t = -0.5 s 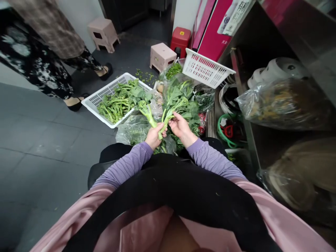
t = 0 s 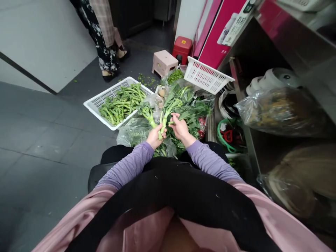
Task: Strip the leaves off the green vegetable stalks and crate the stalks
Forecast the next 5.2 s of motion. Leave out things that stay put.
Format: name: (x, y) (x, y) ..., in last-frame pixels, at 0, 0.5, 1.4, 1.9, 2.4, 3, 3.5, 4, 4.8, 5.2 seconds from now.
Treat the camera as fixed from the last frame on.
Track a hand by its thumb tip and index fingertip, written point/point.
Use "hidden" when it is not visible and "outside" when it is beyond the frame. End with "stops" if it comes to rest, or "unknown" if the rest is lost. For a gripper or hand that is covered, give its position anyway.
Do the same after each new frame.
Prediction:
bunch of leafy green stalks: (160, 118) (151, 114) (178, 137) (163, 122) (159, 116) (159, 113) (166, 117) (158, 114) (165, 118) (169, 120)
left hand: (162, 123)/(164, 126) (164, 125)/(162, 127) (172, 133)/(173, 126) (171, 127)/(170, 131) (162, 123)/(165, 127) (165, 129)/(163, 130) (169, 131)/(168, 133) (163, 128)/(163, 128) unknown

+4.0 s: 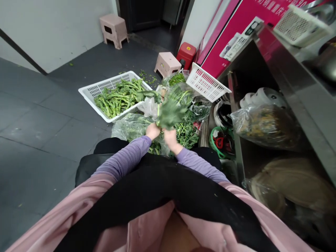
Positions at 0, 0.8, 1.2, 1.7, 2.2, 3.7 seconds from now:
bunch of leafy green stalks: (159, 112) (165, 117) (169, 119) (174, 131) (161, 117) (170, 122)
right hand: (165, 127)/(166, 129) (156, 127)/(155, 126) (187, 110)/(189, 113) (177, 127)/(180, 128) (190, 114)/(191, 109) (185, 114)/(188, 118)

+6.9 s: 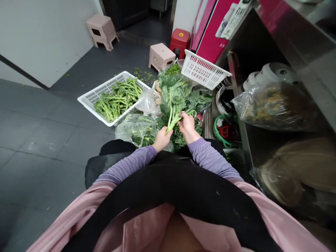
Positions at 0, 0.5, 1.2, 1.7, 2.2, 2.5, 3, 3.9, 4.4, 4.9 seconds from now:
single leafy green stalk: (172, 115) (165, 116) (176, 120) (171, 119) (177, 124) (177, 123) (168, 115) (173, 120) (174, 123) (174, 123)
left hand: (172, 131)/(170, 132) (167, 123)/(167, 128) (173, 130)/(173, 137) (166, 125)/(168, 131) (173, 129)/(174, 138) (172, 131)/(172, 140) (165, 121)/(166, 130) (170, 133)/(169, 137) (170, 134)/(169, 139) (167, 132)/(166, 143)

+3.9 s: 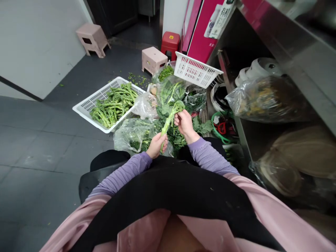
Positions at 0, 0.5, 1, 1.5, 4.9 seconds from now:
left hand: (168, 135)/(166, 139) (167, 136)/(167, 141) (164, 134)/(164, 145) (164, 142)/(161, 140) unknown

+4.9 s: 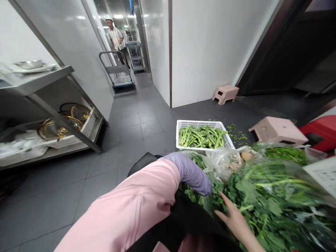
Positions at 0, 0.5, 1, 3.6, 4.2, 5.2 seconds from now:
bunch of thick leafy green stalks: hidden hidden (247, 205) (229, 158) (251, 176) (260, 182)
right hand: (220, 212)/(221, 202) (203, 207)/(206, 205) unknown

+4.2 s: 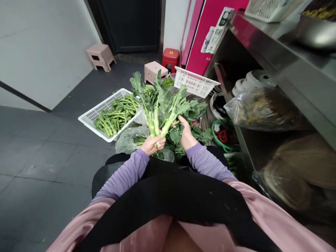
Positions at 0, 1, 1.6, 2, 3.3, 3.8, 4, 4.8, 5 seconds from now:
bunch of thick leafy green stalks: (160, 115) (165, 114) (158, 117) (163, 121) (154, 117) (146, 114) (147, 114) (149, 117) (150, 117)
left hand: (162, 137)/(162, 136) (170, 139)/(164, 136) (164, 140)/(162, 137) (167, 143)/(166, 141) (155, 129)/(157, 134) (155, 131)/(152, 129) (156, 133)/(153, 131) (154, 135)/(154, 137) (156, 137)/(155, 137)
right hand: (178, 114)/(177, 121) (180, 111)/(184, 110) (174, 121)/(170, 123) unknown

